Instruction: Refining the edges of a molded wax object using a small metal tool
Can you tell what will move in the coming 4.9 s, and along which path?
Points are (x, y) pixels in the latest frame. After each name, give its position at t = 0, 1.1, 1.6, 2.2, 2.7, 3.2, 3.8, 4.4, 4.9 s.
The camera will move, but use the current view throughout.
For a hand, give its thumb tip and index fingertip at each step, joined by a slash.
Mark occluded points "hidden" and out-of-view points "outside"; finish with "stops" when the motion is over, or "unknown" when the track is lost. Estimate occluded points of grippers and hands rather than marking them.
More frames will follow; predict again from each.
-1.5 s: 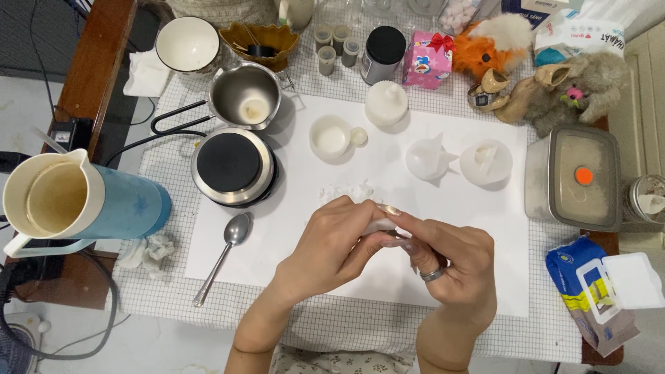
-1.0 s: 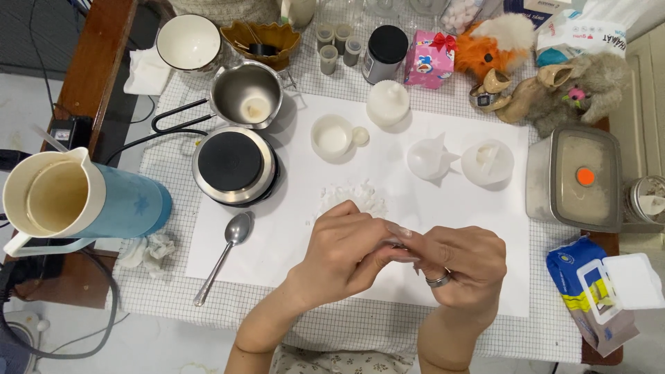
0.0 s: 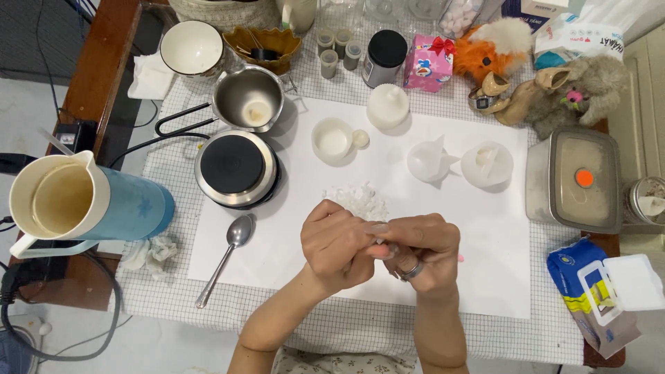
small white wax piece: hidden (358, 204) (378, 226) (377, 249) (362, 263) (360, 270) (371, 276) (373, 275) (374, 265)
thin metal carving tool: hidden (419, 225) (396, 237) (399, 254) (382, 263) (380, 275) hidden hidden hidden
left hand: (386, 253)/(376, 246) (347, 198)/(373, 203) (401, 251)/(395, 220) (399, 261)/(396, 239) (363, 271)/(383, 254) (364, 278)/(385, 269) (358, 289)/(373, 272) (364, 287)/(375, 269) (366, 275)/(387, 260)
right hand: (381, 249)/(370, 236) (423, 241)/(420, 210) (397, 237)/(404, 200) (402, 251)/(400, 215) (388, 262)/(383, 234) (389, 276)/(381, 244) (394, 261)/(374, 252) (393, 258)/(371, 248) (390, 249)/(373, 239)

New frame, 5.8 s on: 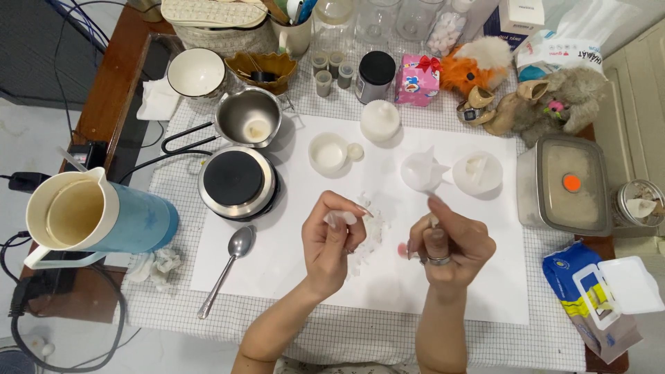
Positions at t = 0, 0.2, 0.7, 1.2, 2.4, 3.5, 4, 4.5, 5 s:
small white wax piece: (340, 217) (330, 206) (350, 209) (345, 210) (353, 206) hidden hidden (353, 212) (362, 203)
thin metal carving tool: (433, 221) (425, 223) (423, 239) (413, 236) (384, 223) (384, 231) (358, 231) (377, 222) (386, 217)
left hand: (335, 217)/(361, 216) (318, 202)/(347, 198) (357, 210)/(368, 198) (332, 204)/(368, 194) (378, 232)/(372, 186) (373, 228)/(368, 215) (357, 235)/(363, 214) (353, 238)/(370, 197) (375, 218)/(369, 178)
right hand: (432, 229)/(427, 201) (426, 230)/(418, 204) (403, 223)/(398, 211) (396, 228)/(392, 217) (393, 225)/(387, 212) (380, 230)/(380, 230) (374, 235)/(366, 233) (381, 224)/(378, 222) (394, 221)/(387, 222)

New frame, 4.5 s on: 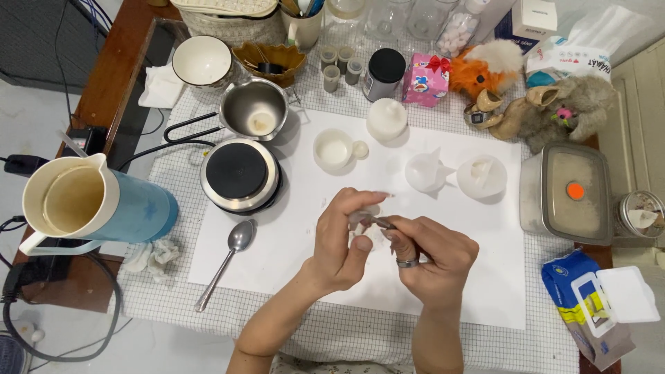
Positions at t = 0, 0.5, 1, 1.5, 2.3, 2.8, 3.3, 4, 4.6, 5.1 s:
small white wax piece: (364, 213) (373, 205) (370, 213) (358, 208) (373, 207) (379, 223) (375, 223) (375, 236) (362, 226) (356, 216)
thin metal carving tool: (386, 224) (396, 219) (395, 220) (391, 218) (389, 217) (394, 230) (392, 238) (393, 245) (387, 229) (408, 214)
left hand: (363, 240)/(381, 198) (385, 220)/(382, 179) (388, 215)/(388, 195) (378, 207)/(371, 193) (385, 219)/(380, 182) (390, 249)/(393, 207) (387, 244)/(387, 198) (394, 259)/(391, 214) (377, 230)/(373, 209) (386, 213)/(380, 209)
right hand: (390, 227)/(387, 224) (403, 224)/(396, 225) (402, 219)/(394, 220) (395, 212)/(390, 213) (399, 216)/(392, 225) (402, 229)/(396, 231) (401, 232)/(392, 236) (397, 240)/(391, 236) (390, 225)/(385, 223) (409, 208)/(407, 208)

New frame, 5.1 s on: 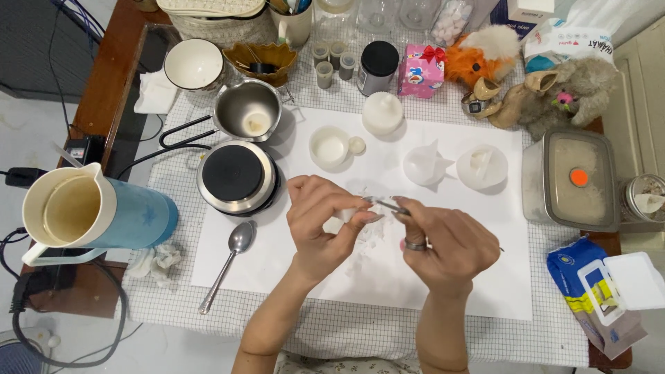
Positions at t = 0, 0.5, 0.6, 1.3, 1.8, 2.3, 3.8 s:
small white wax piece: (346, 214) (347, 214) (343, 213) (353, 211) (358, 221) (352, 226) (350, 197)
thin metal carving tool: (399, 210) (395, 214) (393, 217) (394, 223) (391, 229) (391, 231) (416, 218)
left hand: (375, 210)/(371, 206) (385, 217)/(378, 201) (376, 206)/(369, 215) (387, 240)/(379, 201) (383, 233)/(367, 231) (383, 237)/(360, 240) (362, 208)/(371, 179)
right hand: (399, 204)/(398, 203) (395, 208)/(395, 204) (395, 212)/(393, 210) (401, 220)/(397, 216) (398, 226)/(396, 224) (396, 225)/(394, 225) (430, 224)/(420, 207)

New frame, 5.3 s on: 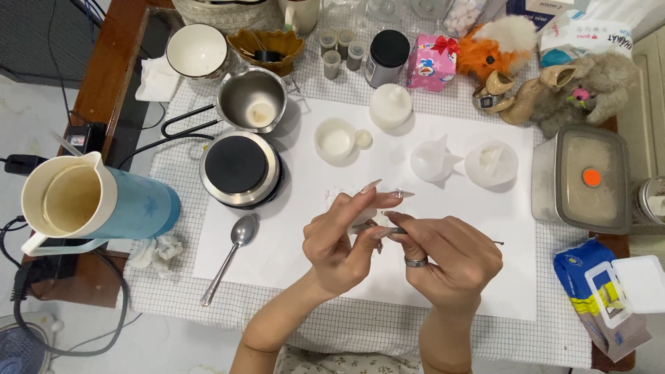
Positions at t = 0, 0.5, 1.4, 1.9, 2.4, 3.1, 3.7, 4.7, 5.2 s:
small white wax piece: (364, 216) (361, 220) (339, 242) (342, 238) (353, 232) (350, 219) (363, 226) (356, 214) (355, 213)
thin metal carving tool: (400, 231) (420, 249) (384, 246) (365, 244) (369, 244) (381, 231) (395, 239) (390, 218) (391, 215)
left hand: (378, 221)/(371, 187) (379, 228)/(381, 178) (370, 237)/(319, 192) (361, 245)/(317, 186) (366, 249)/(325, 176) (343, 241)/(352, 162) (394, 232)/(385, 180) (382, 205)/(353, 151) (387, 207)/(356, 159)
right hand: (396, 225)/(397, 220) (392, 240)/(389, 251) (370, 236)/(371, 251) (376, 244)/(378, 263) (376, 246)/(372, 258) (385, 231)/(370, 224) (394, 234)/(384, 238) (395, 211)/(396, 217) (398, 212)/(400, 218)

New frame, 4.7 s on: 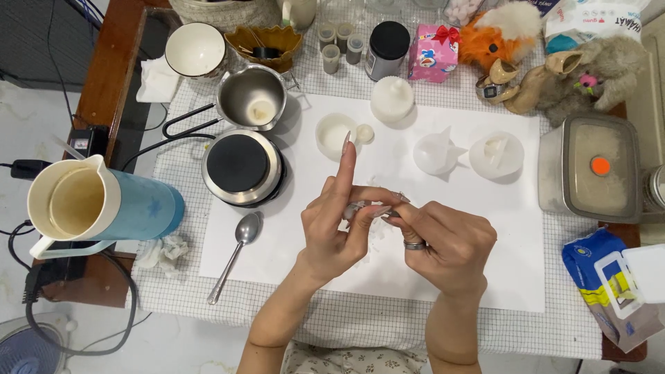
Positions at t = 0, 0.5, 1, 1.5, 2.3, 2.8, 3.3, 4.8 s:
small white wax piece: (354, 210) (354, 209) (355, 208) (348, 216) (352, 198) (362, 203) (346, 195) hidden
thin metal carving tool: (390, 213) (391, 210) (395, 211) (406, 215) (430, 210) (427, 211) (388, 219) (397, 216)
left hand: (381, 200)/(349, 147) (386, 202)/(353, 155) (388, 200)/(362, 140) (385, 202)/(382, 211) (368, 205)/(366, 193) (378, 208)/(382, 200) (346, 220)/(358, 175) (386, 226)/(409, 193)
right hand: (394, 206)/(395, 212) (397, 207)/(400, 213) (396, 207)/(400, 210) (410, 213)/(412, 212) (438, 210)/(434, 206) (438, 214)/(426, 206) (399, 228)/(389, 219) (406, 217)/(409, 215)

